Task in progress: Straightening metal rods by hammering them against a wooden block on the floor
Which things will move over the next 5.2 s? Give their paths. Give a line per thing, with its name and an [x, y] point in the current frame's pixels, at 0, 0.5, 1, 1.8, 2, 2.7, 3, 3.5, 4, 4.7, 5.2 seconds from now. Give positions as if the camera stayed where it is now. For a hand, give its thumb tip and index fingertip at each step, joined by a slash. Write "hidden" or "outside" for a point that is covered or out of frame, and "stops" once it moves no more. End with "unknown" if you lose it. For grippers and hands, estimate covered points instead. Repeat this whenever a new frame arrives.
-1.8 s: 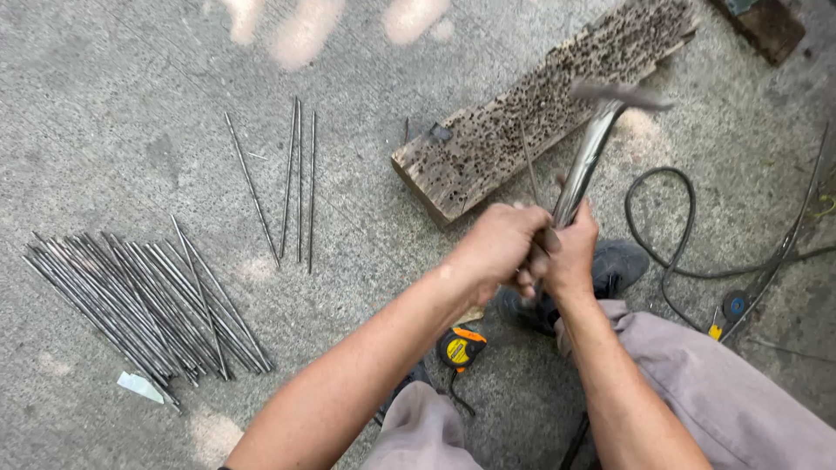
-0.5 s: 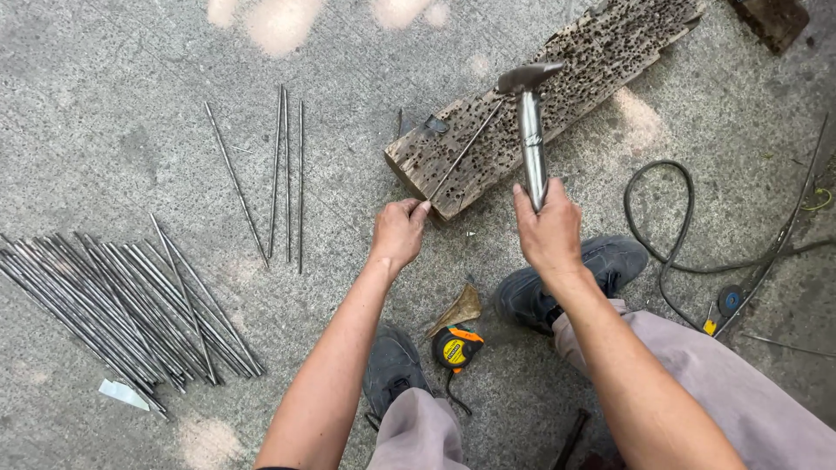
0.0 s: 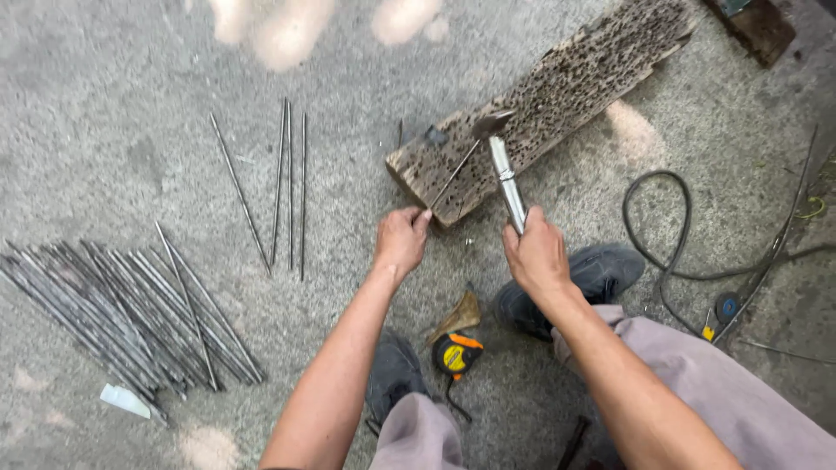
metal-handled hammer: [503, 167] [529, 197] [524, 206] [528, 195] [535, 161] [531, 201] [534, 201] [530, 200] [531, 202] [524, 198] [526, 195]
thin metal rod: [460, 166] [471, 156] [492, 155] [466, 167] [468, 172] [347, 206] [290, 185] stops
thin metal rod: [188, 305] [188, 305] [188, 305] [188, 305] [188, 305] [188, 305] [188, 305] [188, 305] [194, 296] [474, 186] [454, 165]
left hand: [425, 215]/[426, 220] [450, 208]/[453, 222] [449, 128]/[509, 175] [430, 231]/[430, 227] [430, 234]/[431, 233] [349, 229]/[350, 228] [271, 252]/[255, 258] [265, 340]/[254, 358] [221, 346]/[224, 350] [461, 186]/[476, 203] [431, 239]/[426, 239]
right hand: [505, 224]/[522, 233] [514, 236]/[525, 242] [515, 242]/[519, 251] [519, 235]/[527, 241] [528, 213]/[532, 218] [521, 235]/[533, 245] [527, 242]/[532, 247] [523, 240]/[531, 243] [519, 242]/[526, 256] [516, 238]/[520, 246] [516, 234]/[521, 242]

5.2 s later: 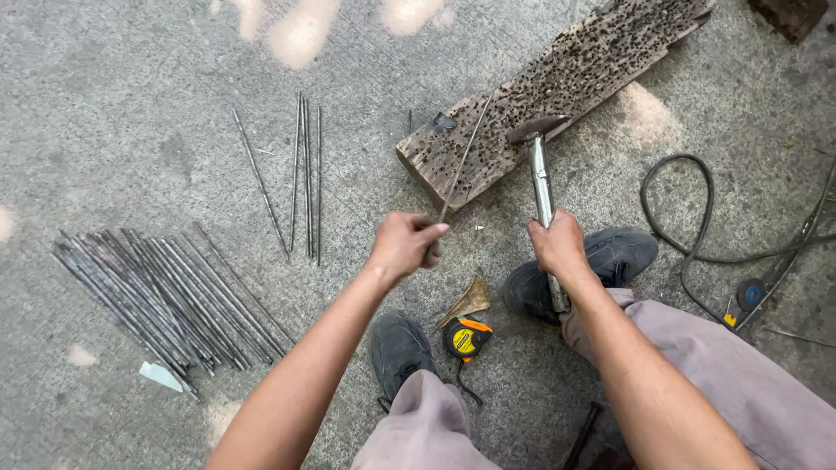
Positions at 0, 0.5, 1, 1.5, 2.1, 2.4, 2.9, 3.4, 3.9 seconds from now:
metal-handled hammer: [542, 185] [554, 149] [567, 135] [527, 161] [518, 166] [522, 172] [497, 193] [536, 189] [539, 193]
thin metal rod: [466, 154] [475, 142] [487, 145] [483, 145] [487, 133] [490, 138] [498, 123] [497, 131] [521, 122]
left hand: [444, 228]/[440, 229] [432, 208]/[428, 204] [435, 207]/[432, 209] [440, 196]/[434, 199] [438, 190]/[435, 213] [442, 187]/[436, 208] [445, 185]/[436, 211] [454, 184]/[445, 213] [501, 94]/[527, 166]
right hand: [531, 225]/[537, 233] [547, 189]/[549, 203] [558, 180]/[558, 202] [525, 208]/[540, 225] [515, 218]/[524, 231] [523, 220]/[539, 233] [498, 243]/[512, 250] [521, 228]/[530, 248] [526, 229]/[531, 250]

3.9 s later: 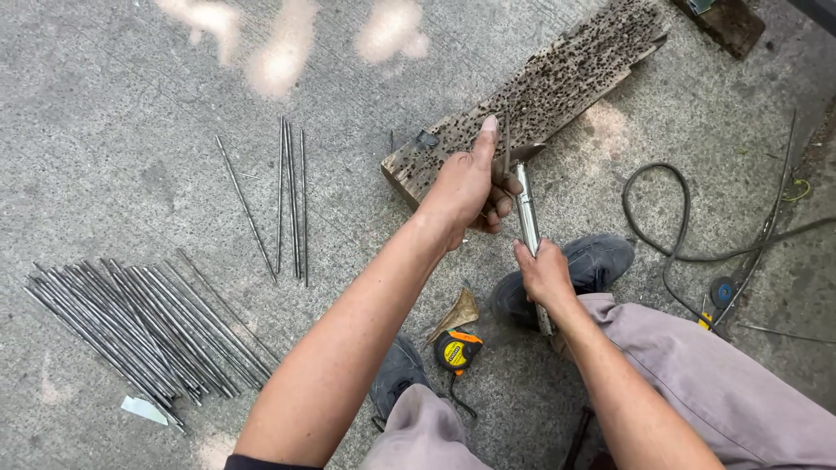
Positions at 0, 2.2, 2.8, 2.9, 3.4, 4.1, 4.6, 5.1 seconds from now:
metal-handled hammer: [526, 211] [514, 119] [532, 171] [530, 172] [538, 156] [515, 165] [527, 159] [505, 168]
thin metal rod: [507, 146] [350, 175] stops
thin metal rod: hidden hidden [448, 170] [446, 169] [459, 157] [470, 150] [471, 144] [483, 134]
right hand: [516, 247]/[522, 268] [511, 172]/[517, 156] [533, 213]/[550, 219] [534, 215]/[550, 222] [528, 210]/[537, 221] [504, 211]/[519, 226] [516, 207]/[521, 221] [505, 216]/[518, 227]

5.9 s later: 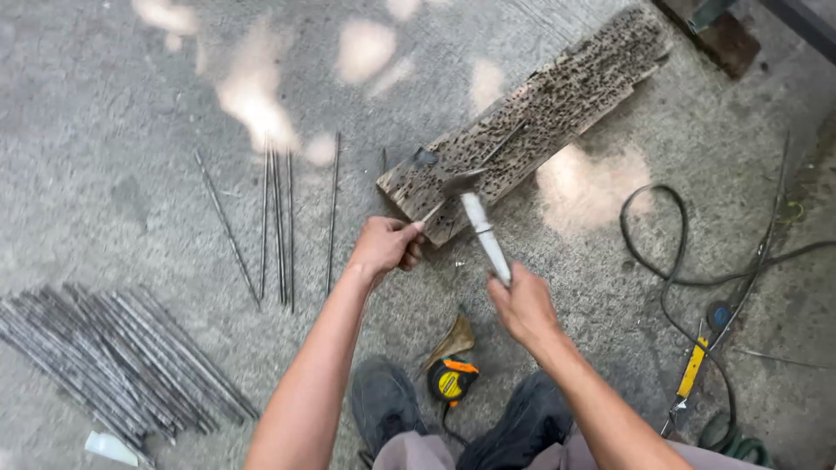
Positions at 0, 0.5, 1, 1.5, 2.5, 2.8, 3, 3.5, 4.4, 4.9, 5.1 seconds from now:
metal-handled hammer: [482, 230] [533, 225] [530, 218] [511, 206] [522, 185] [545, 203] [545, 206] [547, 205] [555, 214] stops
thin metal rod: [473, 172] [515, 152] [475, 175] [483, 164] [466, 178] [460, 186] [473, 180] [474, 187] [337, 208] stops
thin metal rod: hidden hidden hidden hidden hidden hidden hidden hidden [198, 335] [165, 331] [397, 259]
left hand: [420, 224]/[421, 238] [499, 152]/[523, 209] [436, 245]/[429, 261] [435, 227]/[426, 238] [425, 239]/[413, 255] [434, 233]/[420, 255] [461, 170]/[476, 226] [469, 214]/[466, 238] [238, 399]/[236, 405] [262, 356]/[269, 353] [391, 292]/[398, 290]
right hand: [489, 278]/[500, 285] [523, 260]/[524, 274] [521, 267]/[529, 281] [510, 261]/[521, 271] [516, 246]/[526, 251] [534, 243]/[537, 257] [535, 249]/[540, 261] [539, 250]/[541, 262] [544, 250]/[549, 257] [543, 258]/[547, 269] [545, 258]/[550, 269]

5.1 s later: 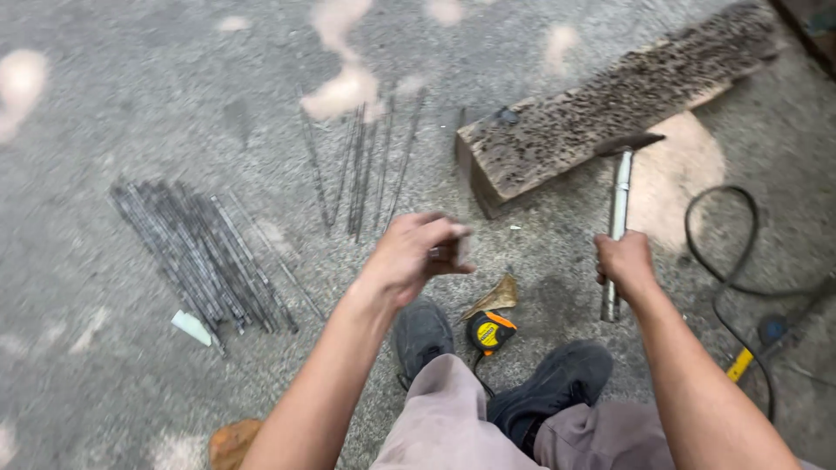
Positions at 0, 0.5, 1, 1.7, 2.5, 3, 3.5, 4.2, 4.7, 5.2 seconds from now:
metal-handled hammer: [620, 202] [615, 205] [623, 218] [614, 261] [604, 265] [612, 264] [612, 262] [609, 262] [614, 261] [606, 258]
thin metal rod: [460, 209] [549, 171] [429, 161] [392, 173] [392, 173] [392, 173] [392, 173] [392, 173] hidden hidden
thin metal rod: hidden [252, 266] [252, 266] [245, 261] [286, 202] [315, 227] hidden hidden hidden hidden
thin metal rod: [278, 257] [278, 257] [278, 257] [278, 257] [278, 257] [278, 257] [261, 258] [221, 249] [378, 161] [378, 161]
thin metal rod: hidden hidden hidden hidden hidden hidden hidden hidden [190, 302] [71, 372]
left hand: [458, 227]/[462, 230] [533, 179]/[559, 190] [422, 220]/[418, 222] [258, 290]/[263, 290] [280, 212]/[290, 208] [335, 275]/[332, 271] [312, 305]/[315, 309] [261, 252]/[269, 247] [289, 317]/[275, 327] [250, 278]/[260, 275]
right hand: [602, 240]/[604, 252] [600, 242]/[599, 252] [603, 251]/[606, 264] [592, 287]/[599, 295] [586, 290]/[590, 297] [590, 288]/[595, 296] [590, 284]/[593, 293] [588, 288]/[590, 295] stops

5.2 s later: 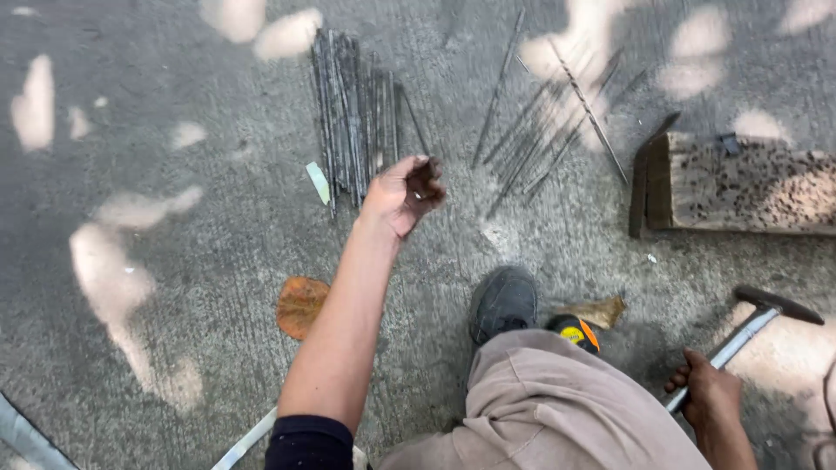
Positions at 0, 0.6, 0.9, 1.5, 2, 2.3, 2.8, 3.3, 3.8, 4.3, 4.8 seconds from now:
thin metal rod: [588, 112] [588, 112] [588, 112] [588, 112] [588, 112] [588, 112] [588, 112] [588, 112] [588, 112] [588, 112] [726, 14]
thin metal rod: [414, 124] [408, 129] [416, 124] [435, 152] stops
pair of thin metal rods: hidden hidden hidden [394, 145] [415, 147] [417, 130] [416, 125] [470, 118] [473, 121] [504, 109] [500, 117]
left hand: [419, 158]/[427, 160] [381, 135]/[421, 135] [441, 154]/[446, 163] [397, 220]/[396, 228] [426, 197]/[428, 195] [395, 137]/[419, 136] [421, 141]/[430, 143] [464, 129]/[480, 130] [449, 122]/[492, 135] [529, 173]/[516, 173] [645, 139]/[640, 145]

